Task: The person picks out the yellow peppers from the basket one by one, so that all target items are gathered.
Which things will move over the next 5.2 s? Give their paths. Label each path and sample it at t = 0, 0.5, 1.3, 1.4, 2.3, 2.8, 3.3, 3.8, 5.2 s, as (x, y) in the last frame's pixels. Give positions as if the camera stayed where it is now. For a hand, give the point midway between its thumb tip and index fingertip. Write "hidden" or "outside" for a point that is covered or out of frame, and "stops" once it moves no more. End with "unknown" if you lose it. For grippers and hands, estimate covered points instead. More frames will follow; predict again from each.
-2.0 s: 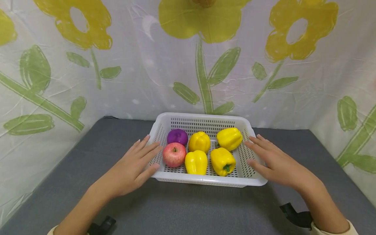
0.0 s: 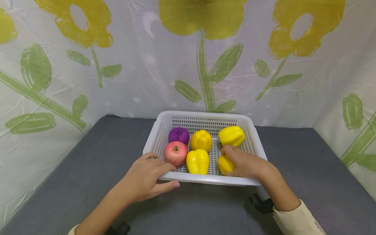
yellow bell pepper: (227, 164) (226, 161) (227, 156) (227, 157) (237, 151) (241, 146) (250, 140) (259, 136) (273, 131)
right hand: (219, 164) (218, 160) (220, 155) (220, 156) (229, 149) (235, 146) (243, 140) (251, 134) (266, 127)

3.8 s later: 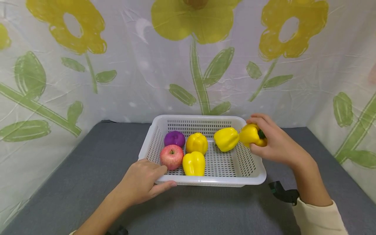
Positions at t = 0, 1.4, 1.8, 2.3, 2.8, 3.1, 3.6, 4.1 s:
yellow bell pepper: (253, 136) (266, 131) (266, 134) (264, 138) (263, 143) (263, 148) stops
right hand: (245, 134) (260, 127) (258, 129) (257, 133) (254, 138) (253, 142) (254, 142) (254, 137)

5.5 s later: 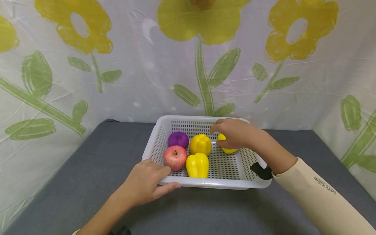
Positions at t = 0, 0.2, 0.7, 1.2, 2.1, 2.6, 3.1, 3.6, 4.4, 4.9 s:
yellow bell pepper: (197, 166) (197, 166) (197, 166) (197, 166) (200, 167) (202, 164) (210, 162) (216, 159) (230, 156) (240, 156)
right hand: (210, 139) (205, 143) (195, 153) (191, 166) (194, 168) (195, 165) (201, 162) (208, 160) (222, 157) (232, 157)

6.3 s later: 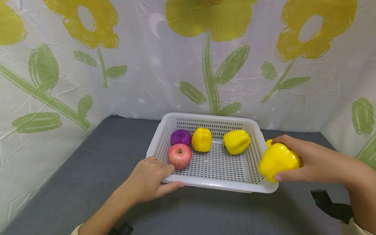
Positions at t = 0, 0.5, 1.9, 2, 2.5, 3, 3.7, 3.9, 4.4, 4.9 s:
yellow bell pepper: (280, 163) (291, 164) (294, 168) (294, 167) (292, 174) (289, 174) stops
right hand: (269, 161) (279, 161) (284, 165) (284, 165) (283, 166) (280, 166) (280, 164) (279, 161) (269, 151) (251, 145)

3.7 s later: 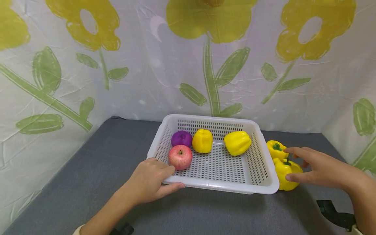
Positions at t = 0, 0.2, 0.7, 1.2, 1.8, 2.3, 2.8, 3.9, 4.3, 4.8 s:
yellow bell pepper: (237, 143) (237, 143) (237, 143) (237, 143) (237, 143) (236, 144) (235, 154) (235, 170) stops
right hand: (281, 165) (280, 162) (269, 152) (251, 146) (233, 149) (229, 150) (226, 154) (221, 168) stops

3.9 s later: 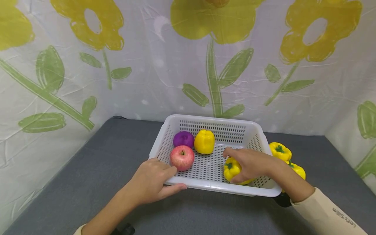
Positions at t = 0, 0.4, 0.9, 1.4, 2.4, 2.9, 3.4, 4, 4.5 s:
yellow bell pepper: (237, 171) (236, 170) (237, 171) (241, 171) (241, 173) (242, 171) (246, 170) (251, 169) (256, 168)
right hand: (223, 170) (221, 170) (222, 170) (227, 171) (228, 176) (228, 175) (233, 173) (236, 171) (242, 171)

